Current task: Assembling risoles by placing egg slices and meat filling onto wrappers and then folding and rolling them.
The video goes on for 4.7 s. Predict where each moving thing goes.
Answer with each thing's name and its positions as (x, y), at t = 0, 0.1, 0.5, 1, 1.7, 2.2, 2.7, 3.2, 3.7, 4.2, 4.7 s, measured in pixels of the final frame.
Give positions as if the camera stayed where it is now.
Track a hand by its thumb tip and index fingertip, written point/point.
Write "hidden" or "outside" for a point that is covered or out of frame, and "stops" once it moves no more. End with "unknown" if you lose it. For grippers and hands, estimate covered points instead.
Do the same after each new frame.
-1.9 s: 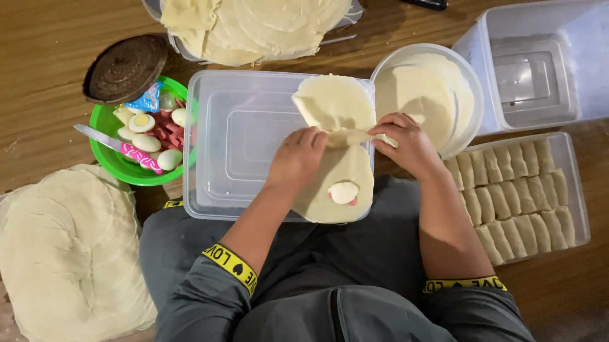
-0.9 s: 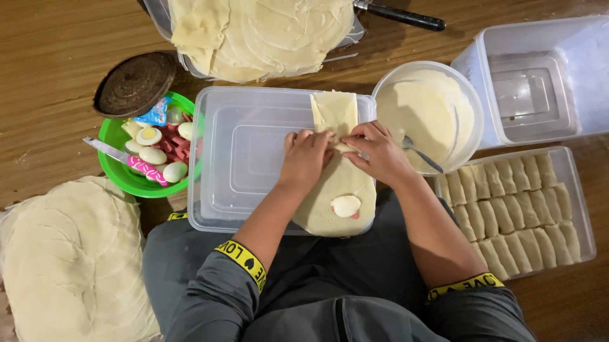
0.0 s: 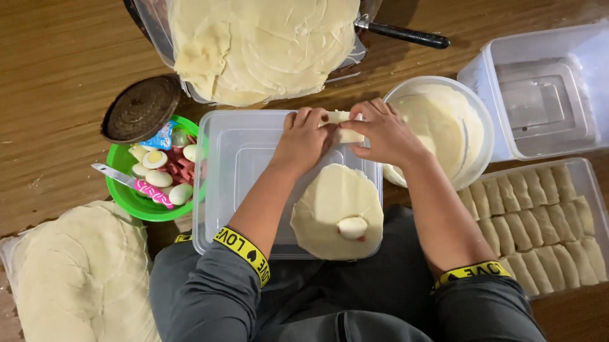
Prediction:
filled risole wrapper: (341, 126) (343, 124) (347, 108) (385, 181) outside (606, 255) stops
filled risole wrapper: (337, 213) (337, 213) (337, 213) (337, 213) (337, 213) (337, 213) (351, 203) (344, 202) (341, 202) (353, 194) (350, 199)
left hand: (331, 138)/(327, 133) (326, 145)/(326, 131) (334, 114)/(336, 99) (327, 159)/(382, 154) (446, 253)/(449, 216) (304, 233)/(304, 226) (358, 254)/(353, 245) (336, 227)/(329, 225) (313, 233)/(311, 233) (372, 248)/(369, 218) (349, 236)/(350, 220)
right hand: (354, 146)/(348, 129) (359, 140)/(351, 125) (358, 126)/(352, 100) (379, 222)/(379, 159) (599, 263)/outside (598, 264)/(605, 254) (425, 234)/(424, 225) (372, 224)/(368, 221) (374, 231)/(360, 218) (381, 224)/(379, 218) (364, 241)/(358, 224)

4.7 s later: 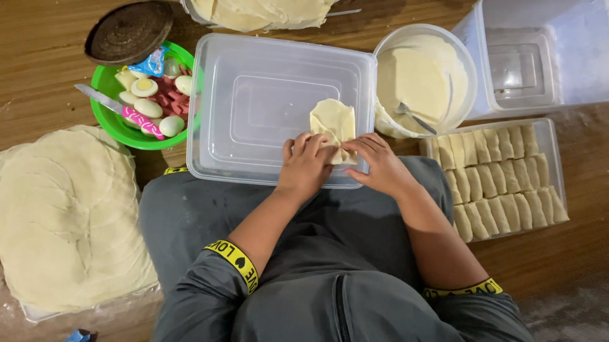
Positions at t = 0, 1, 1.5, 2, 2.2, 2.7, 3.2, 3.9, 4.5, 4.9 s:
filled risole wrapper: (334, 133) (335, 123) (336, 117) (341, 109) (340, 118) (336, 139) (427, 176) hidden hidden hidden
left hand: (331, 168)/(334, 151) (321, 132)/(318, 117) (325, 134)/(320, 122) (331, 124)/(334, 90) (347, 137)/(343, 108) (294, 119)/(342, 117) (467, 207)/(452, 169) (311, 180)/(315, 171) (140, 42)/(135, 31) (164, 30)/(159, 27)
right hand: (347, 167)/(343, 147) (357, 129)/(354, 124) (350, 131)/(347, 113) (350, 120)/(345, 99) (355, 114)/(352, 94) (344, 199)/(353, 126) (452, 189)/(453, 166) (452, 192)/(450, 191) (403, 68)/(415, 49) outside

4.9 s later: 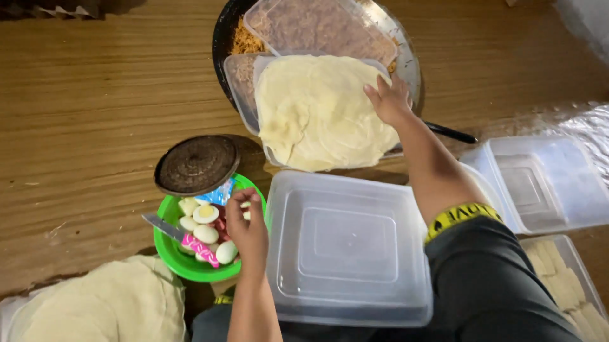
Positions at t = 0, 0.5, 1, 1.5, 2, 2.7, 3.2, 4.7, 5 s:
thin round wrapper: hidden (339, 84) (335, 79) (334, 82) (362, 160) (360, 303) (385, 239) (403, 269) (403, 269)
left hand: (258, 195)/(254, 193) (286, 199)/(276, 188) (282, 197)/(273, 187) (280, 197)/(270, 185) (329, 215)/(300, 188) (385, 332)/(370, 333) (406, 295)/(391, 292) (299, 215)/(293, 190) (298, 217)/(294, 193)
right hand: (367, 85)/(379, 78) (359, 69)/(362, 69) (343, 62)/(349, 55) (334, 73)/(339, 71) (368, 149)/(368, 145) (413, 328)/(408, 308) (444, 291)/(444, 288) (380, 86)/(385, 88) (377, 88)/(387, 87)

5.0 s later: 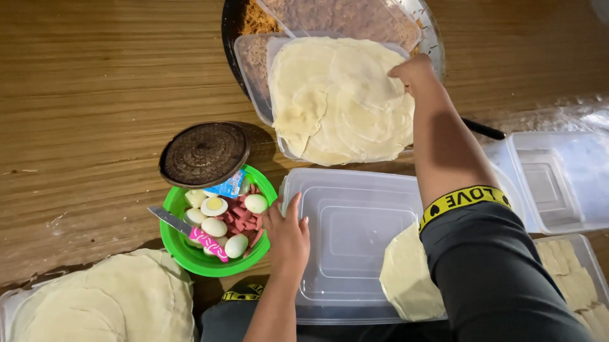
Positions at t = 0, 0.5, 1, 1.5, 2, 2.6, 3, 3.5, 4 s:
thin round wrapper: (369, 76) (370, 68) (343, 280) (340, 338) (322, 281) (354, 276) stops
left hand: (304, 221)/(299, 195) (308, 216)/(298, 193) (348, 271)/(317, 234) (298, 315)/(304, 320) (303, 320)/(308, 310) (373, 245)/(365, 217) (340, 209)/(341, 198) (334, 203)/(331, 193) (335, 198)/(334, 187)
right hand: (392, 74)/(403, 74) (379, 62)/(383, 57) (348, 248)/(339, 235) (364, 308)/(360, 308) (359, 302)/(357, 298) (428, 152)/(427, 147) (432, 114)/(432, 111) (402, 60)/(399, 43) (405, 57)/(403, 55)

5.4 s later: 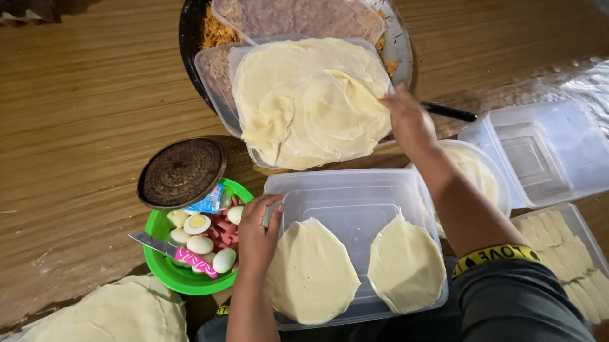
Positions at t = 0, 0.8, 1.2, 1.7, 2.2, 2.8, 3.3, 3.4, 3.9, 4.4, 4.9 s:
thin round wrapper: (362, 93) (356, 116) (365, 128) (383, 188) (401, 282) (379, 260) (372, 216) (372, 207) (392, 215) stops
left hand: (282, 207)/(283, 199) (341, 104)/(339, 102) (371, 145)/(370, 145) (407, 230)/(376, 195) (407, 324)/(411, 317) (386, 280)/(373, 282) (370, 277)/(361, 263) (370, 276)/(362, 253) (304, 218)/(305, 207) (289, 206)/(290, 195) (291, 208)/(292, 200)
right hand: (390, 110)/(383, 101) (398, 115)/(384, 106) (415, 132)/(399, 121) (448, 207)/(430, 190) (446, 332)/(445, 305) (438, 275)/(437, 276) (403, 282)/(400, 274) (401, 279)/(402, 265) (357, 105)/(356, 100) (342, 145)/(344, 131) (348, 130)/(348, 126)

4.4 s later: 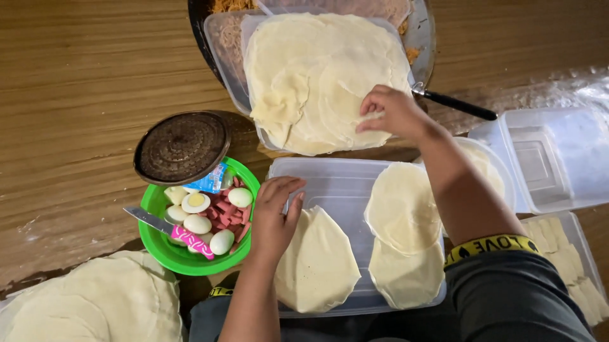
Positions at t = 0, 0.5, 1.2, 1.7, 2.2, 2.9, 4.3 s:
thin round wrapper: (360, 98) (359, 97) (361, 95) (363, 93) (385, 56) (444, 137) (310, 206)
left hand: (303, 194)/(306, 182) (305, 196)/(307, 187) (306, 196)/(307, 186) (306, 199)/(307, 186) (304, 198)/(305, 185) (376, 243)/(373, 220) (278, 219)/(276, 218)
right hand: (361, 131)/(364, 115) (369, 114)/(369, 110) (370, 99)/(364, 101) (375, 67)/(375, 70) (422, 28)/(407, 34) (515, 130)/(511, 108) (345, 235)/(343, 223)

